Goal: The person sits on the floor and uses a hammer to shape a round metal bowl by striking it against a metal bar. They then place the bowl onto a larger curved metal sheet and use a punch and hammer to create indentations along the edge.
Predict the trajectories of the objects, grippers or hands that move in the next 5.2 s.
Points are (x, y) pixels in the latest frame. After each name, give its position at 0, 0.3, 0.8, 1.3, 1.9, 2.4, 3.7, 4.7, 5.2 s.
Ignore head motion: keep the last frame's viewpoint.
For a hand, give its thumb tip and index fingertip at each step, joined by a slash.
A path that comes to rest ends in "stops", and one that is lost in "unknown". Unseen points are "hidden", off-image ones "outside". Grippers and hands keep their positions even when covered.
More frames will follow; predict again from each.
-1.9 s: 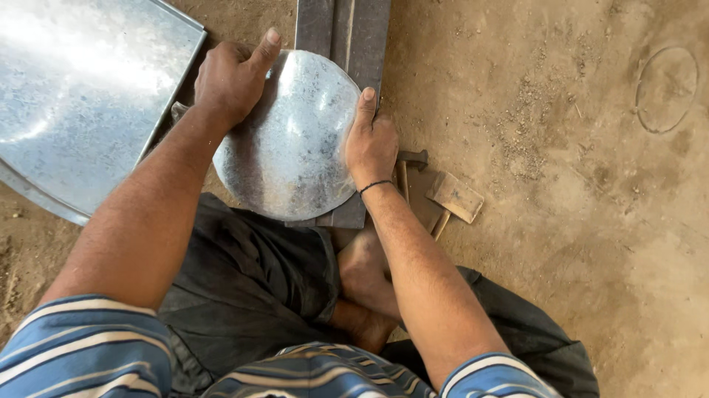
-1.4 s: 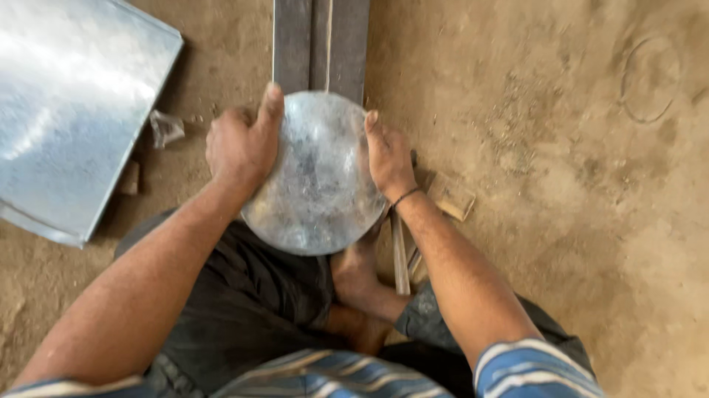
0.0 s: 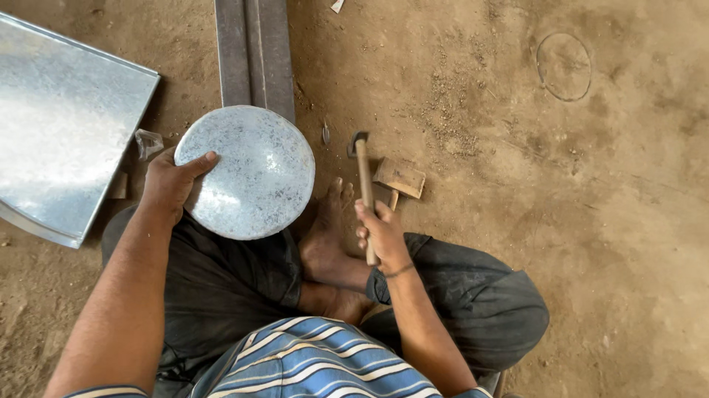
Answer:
round shallow metal bowl: (245, 172) (242, 171) (243, 156) (243, 150) (239, 143) (244, 144) (243, 140) (231, 150) (232, 153)
steel hammer with wooden handle: (366, 190) (373, 208) (352, 216) (362, 218) (369, 215) (359, 213) (391, 198) (366, 203) (352, 215)
left hand: (217, 152)/(205, 145) (216, 151)/(204, 146) (214, 137)/(201, 132) (213, 133)/(198, 126) (210, 130)/(191, 126) (210, 139)/(192, 137) (236, 127)/(161, 63) (218, 140)/(171, 146) (219, 141)/(169, 135)
right hand: (360, 208)/(357, 212) (365, 223)/(359, 233) (333, 237)/(341, 240) (337, 232)/(344, 242) (335, 232)/(345, 240) (327, 234)/(336, 240) (361, 210)/(366, 223) (341, 225)/(349, 229) (325, 243)/(336, 245)

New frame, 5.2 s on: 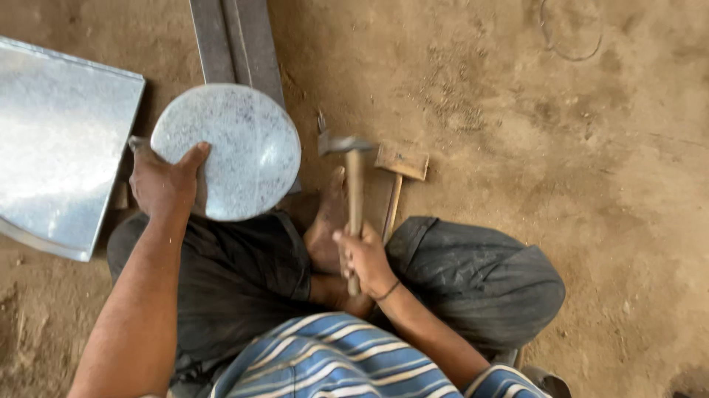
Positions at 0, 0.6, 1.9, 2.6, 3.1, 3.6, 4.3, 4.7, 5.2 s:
round shallow metal bowl: (226, 151) (223, 153) (228, 161) (228, 161) (224, 164) (228, 173) (231, 175) (231, 172) (225, 164)
steel hammer with wooden handle: (354, 205) (354, 199) (328, 161) (319, 152) (343, 198) (328, 213) (349, 220) (367, 211) (340, 221)
left hand: (210, 141)/(159, 140) (207, 144)/(144, 140) (215, 151)/(156, 129) (216, 149)/(160, 140) (206, 156)/(156, 163) (209, 135)/(148, 98) (197, 147)/(189, 148) (195, 145)/(185, 142) (188, 138)/(178, 136)
right hand: (330, 235)/(341, 236) (334, 229)/(344, 228) (332, 194)/(339, 198) (319, 174)/(329, 187) (347, 228)/(351, 243) (344, 237)/(349, 243) (352, 225)/(346, 246) (361, 222)/(352, 244) (340, 228)/(336, 248)

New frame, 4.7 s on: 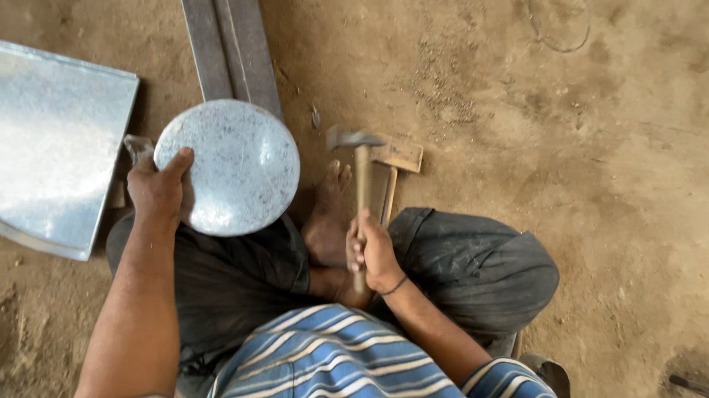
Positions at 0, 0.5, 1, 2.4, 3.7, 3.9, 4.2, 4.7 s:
round shallow metal bowl: (227, 168) (221, 160) (223, 155) (220, 158) (220, 153) (224, 154) (220, 152) (206, 148)
steel hammer with wooden handle: (363, 203) (337, 214) (353, 208) (339, 209) (335, 211) (349, 213) (340, 210) (332, 188)
left hand: (190, 142)/(180, 139) (182, 134)/(172, 133) (184, 137)/(168, 141) (200, 137)/(171, 140) (197, 138)/(153, 150) (196, 138)/(156, 148) (189, 139)/(156, 148) (170, 140)/(150, 144)
right hand: (358, 215)/(349, 236) (337, 222)/(334, 242) (353, 214)/(341, 234) (345, 211)/(337, 235) (337, 214)/(329, 237) (354, 212)/(341, 233) (344, 212)/(334, 234) (329, 210)/(331, 224)

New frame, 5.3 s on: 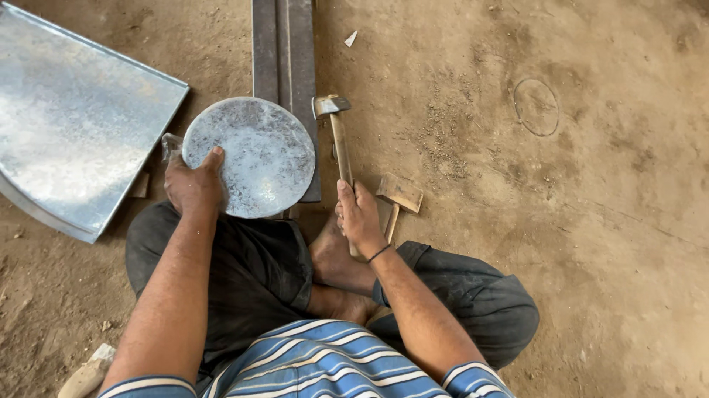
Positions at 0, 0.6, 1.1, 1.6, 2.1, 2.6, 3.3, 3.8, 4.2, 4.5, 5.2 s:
round shallow metal bowl: (248, 157) (248, 157) (247, 156) (252, 153) (258, 169) (256, 170) (258, 166) (258, 163) (250, 153) (263, 161) (254, 157)
steel hammer with wooden handle: (345, 169) (340, 188) (343, 222) (337, 233) (363, 209) (367, 225) (348, 237) (356, 238) (367, 228) (358, 221) (344, 233)
left hand: (222, 142)/(193, 140) (221, 144)/(190, 147) (219, 145)/(192, 146) (225, 124)/(182, 108) (239, 146)/(216, 141) (235, 153)/(212, 149) (236, 150)/(214, 144) (234, 149)/(211, 149) (206, 132)/(192, 133) (238, 140)/(219, 136) (233, 143)/(211, 137)
right hand: (342, 178)/(345, 198) (341, 194)/(345, 212) (345, 234)/(348, 248) (343, 249)/(350, 254) (364, 212)/(355, 229) (373, 226)/(362, 243) (357, 236)/(344, 256) (358, 239)/(346, 257) (376, 229)/(361, 249) (374, 218)/(359, 237) (351, 231)/(339, 253)

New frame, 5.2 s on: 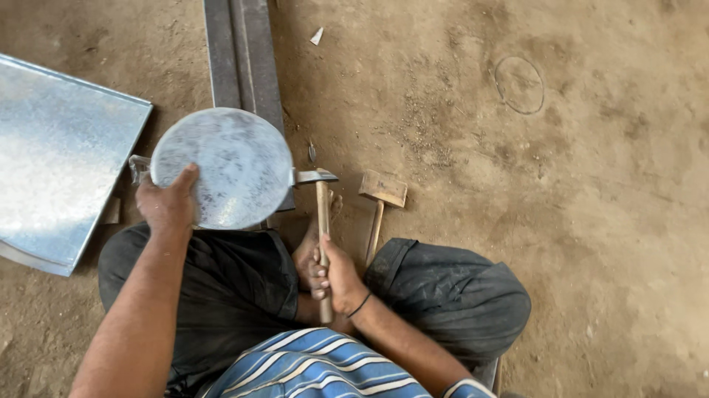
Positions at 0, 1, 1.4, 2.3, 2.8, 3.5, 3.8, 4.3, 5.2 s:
round shallow metal bowl: (222, 169) (215, 172) (214, 172) (214, 168) (215, 165) (218, 160) (235, 152) (251, 151) (251, 165)
steel hammer with wooden handle: (325, 235) (316, 211) (309, 183) (327, 214) (322, 213) (321, 230) (306, 237) (378, 218) (344, 216)
left hand: (196, 158)/(174, 153) (186, 161)/(167, 153) (182, 160)/(161, 151) (180, 160)/(162, 154) (182, 159)/(164, 154) (185, 157)/(168, 154) (205, 155)/(190, 157) (226, 183)/(220, 182) (224, 102)/(225, 138)
right hand: (331, 233)/(321, 256) (316, 229)/(322, 244) (308, 194)/(316, 210) (329, 228)/(330, 245) (327, 225)/(326, 240) (324, 247)/(324, 264) (315, 260)/(320, 275) (369, 219)/(378, 226) (271, 93)/(290, 131)

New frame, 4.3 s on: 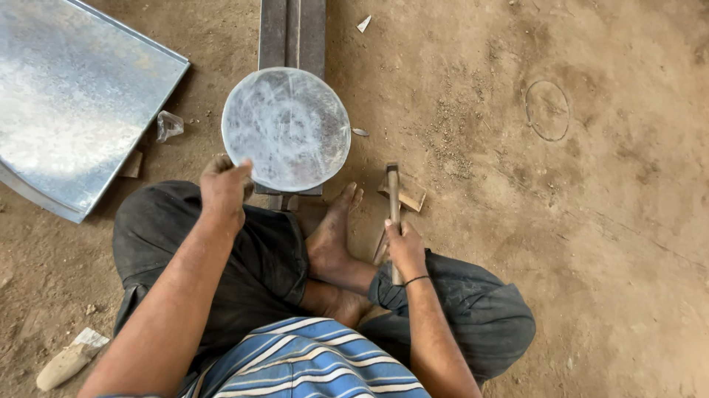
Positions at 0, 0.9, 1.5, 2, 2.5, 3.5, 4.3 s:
round shallow metal bowl: (286, 129) (283, 143) (300, 171) (272, 166) (281, 176) (278, 143) (253, 164)
steel hammer with wooden handle: (395, 219) (362, 204) stops
left hand: (256, 157)/(248, 155) (266, 74)/(257, 111) (268, 102)/(252, 138) (253, 110)/(240, 131) (228, 126)/(226, 142) (206, 121)/(189, 131) (236, 142)/(204, 110)
right hand: (386, 219)/(393, 227) (317, 74)/(325, 116) (340, 108)/(341, 146) (310, 94)/(313, 130) (369, 120)/(358, 127) (330, 103)/(328, 132) (296, 137)/(314, 135)

